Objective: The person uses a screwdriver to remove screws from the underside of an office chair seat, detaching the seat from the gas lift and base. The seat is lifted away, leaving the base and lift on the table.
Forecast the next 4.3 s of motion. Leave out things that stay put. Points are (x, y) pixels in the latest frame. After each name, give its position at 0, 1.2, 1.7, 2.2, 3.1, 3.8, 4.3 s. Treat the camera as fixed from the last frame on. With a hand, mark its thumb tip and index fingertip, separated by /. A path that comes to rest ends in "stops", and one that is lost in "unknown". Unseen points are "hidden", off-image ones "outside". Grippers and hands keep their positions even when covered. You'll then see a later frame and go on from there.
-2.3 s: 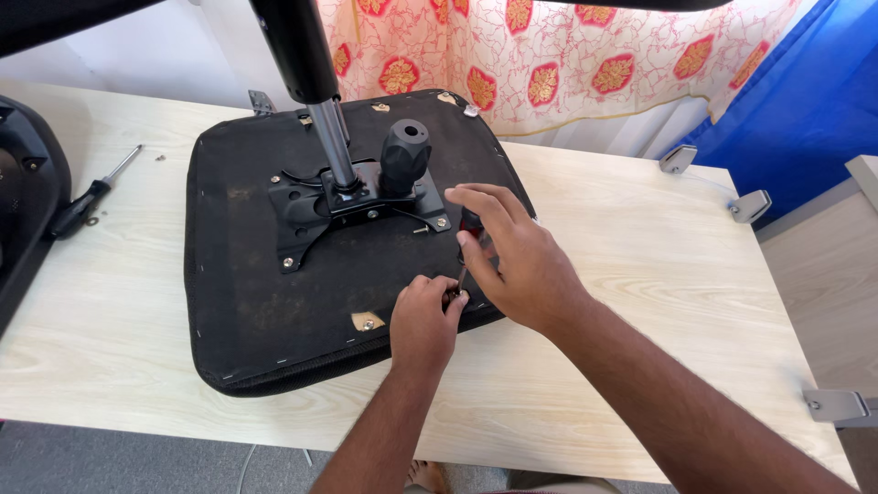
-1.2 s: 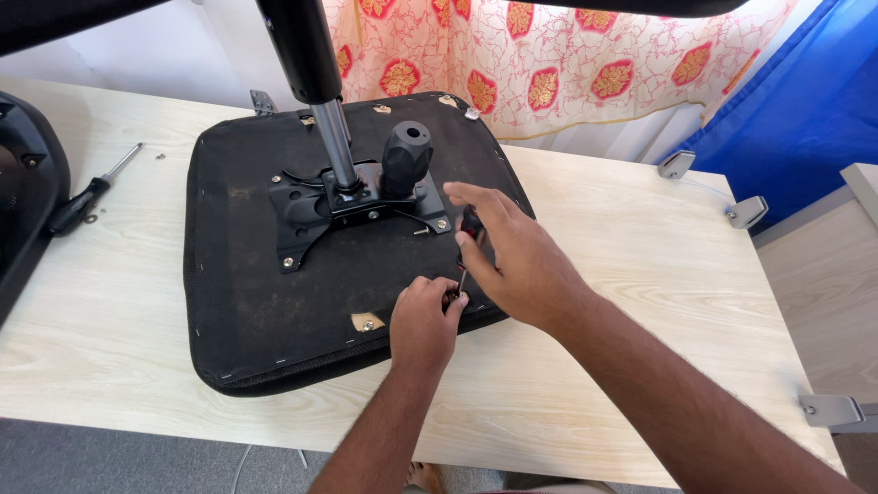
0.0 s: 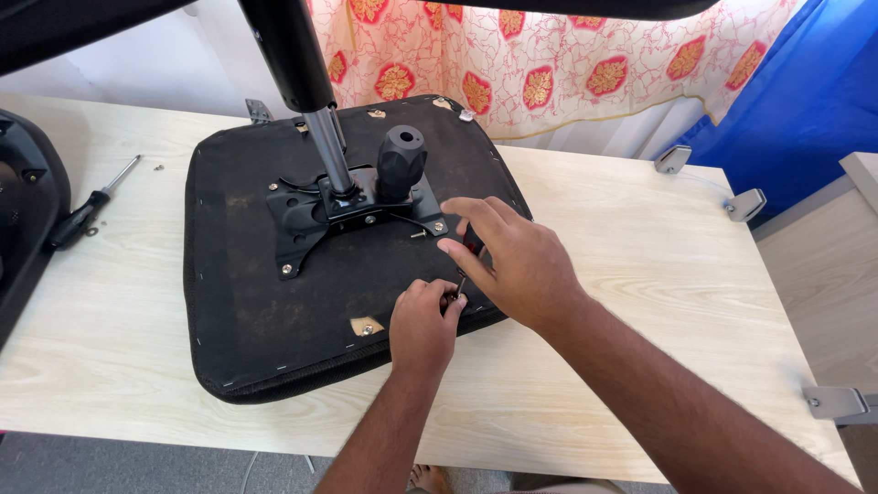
right hand: (451, 252)/(455, 211) (446, 246)/(444, 200) (451, 243)/(445, 191) (454, 256)/(453, 211) (461, 251)/(453, 199) (461, 250)/(449, 199) (455, 256)/(448, 216)

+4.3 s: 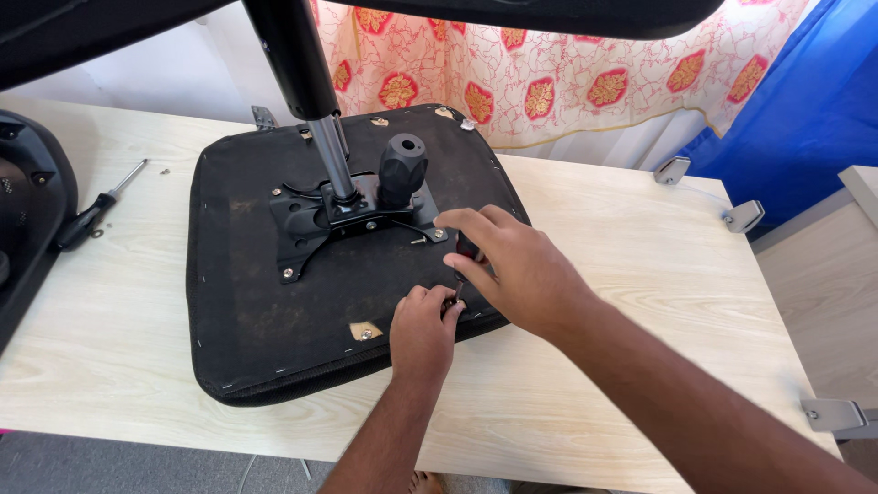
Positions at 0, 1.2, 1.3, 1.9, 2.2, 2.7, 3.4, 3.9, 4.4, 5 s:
red and black screwdriver: (465, 248) (469, 248) (471, 249) (479, 247) (488, 248) (493, 248) (472, 246) (466, 253) (467, 243) (477, 242)
right hand: (452, 262)/(445, 223) (455, 262)/(458, 221) (457, 259)/(459, 226) (471, 248)/(471, 218) (480, 249)/(482, 217) (484, 250)/(489, 220) (457, 255)/(463, 221) (443, 269)/(466, 236) (451, 255)/(469, 222) (453, 238)/(464, 191)

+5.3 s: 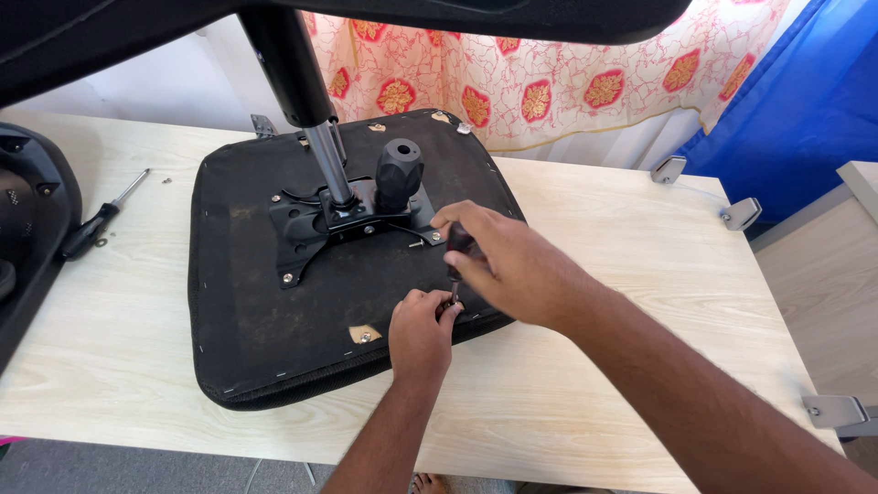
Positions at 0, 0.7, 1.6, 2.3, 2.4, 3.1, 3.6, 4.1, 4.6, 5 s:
right hand: (454, 263)/(445, 227) (452, 263)/(437, 229) (443, 265)/(437, 221) (452, 260)/(438, 218) (442, 258)/(441, 220) (440, 259)/(435, 229) (459, 246)/(472, 217) (443, 258)/(432, 228) (452, 256)/(466, 232) (447, 259)/(456, 224)

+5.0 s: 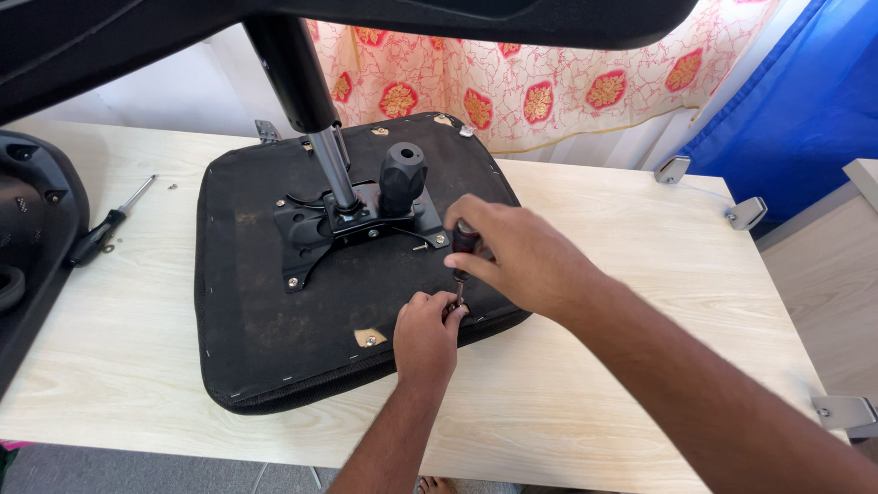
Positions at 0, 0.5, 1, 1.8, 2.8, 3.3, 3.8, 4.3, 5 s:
right hand: (452, 263)/(461, 228) (458, 273)/(470, 237) (453, 252)/(458, 203) (447, 260)/(438, 205) (460, 254)/(453, 196) (448, 262)/(450, 212) (452, 262)/(439, 212) (444, 268)/(444, 217) (448, 260)/(453, 213)

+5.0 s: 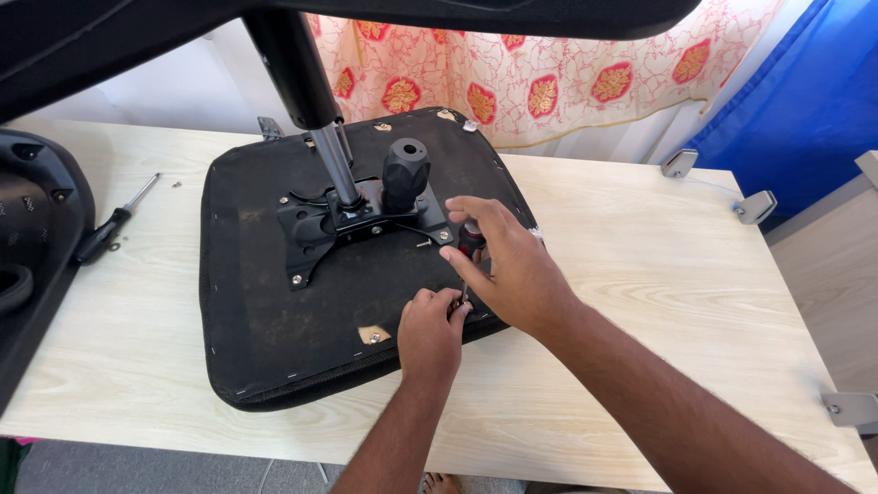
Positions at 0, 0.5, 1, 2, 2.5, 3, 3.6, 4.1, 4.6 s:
right hand: (452, 258)/(456, 210) (457, 255)/(449, 202) (445, 261)/(446, 209) (450, 265)/(444, 214) (453, 256)/(467, 195) (451, 252)/(456, 202) (452, 259)/(454, 209) (467, 250)/(471, 206) (467, 249)/(448, 196)

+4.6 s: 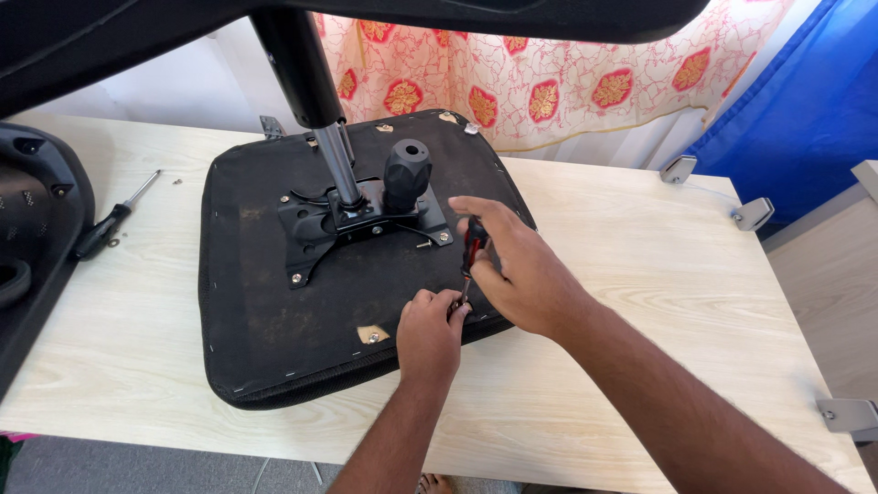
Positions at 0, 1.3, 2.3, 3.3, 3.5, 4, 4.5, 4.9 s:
right hand: (469, 250)/(451, 196) (454, 252)/(462, 201) (456, 250)/(477, 201) (457, 261)/(462, 212) (458, 251)/(444, 193) (455, 262)/(464, 210) (450, 265)/(453, 206) (462, 262)/(465, 198)

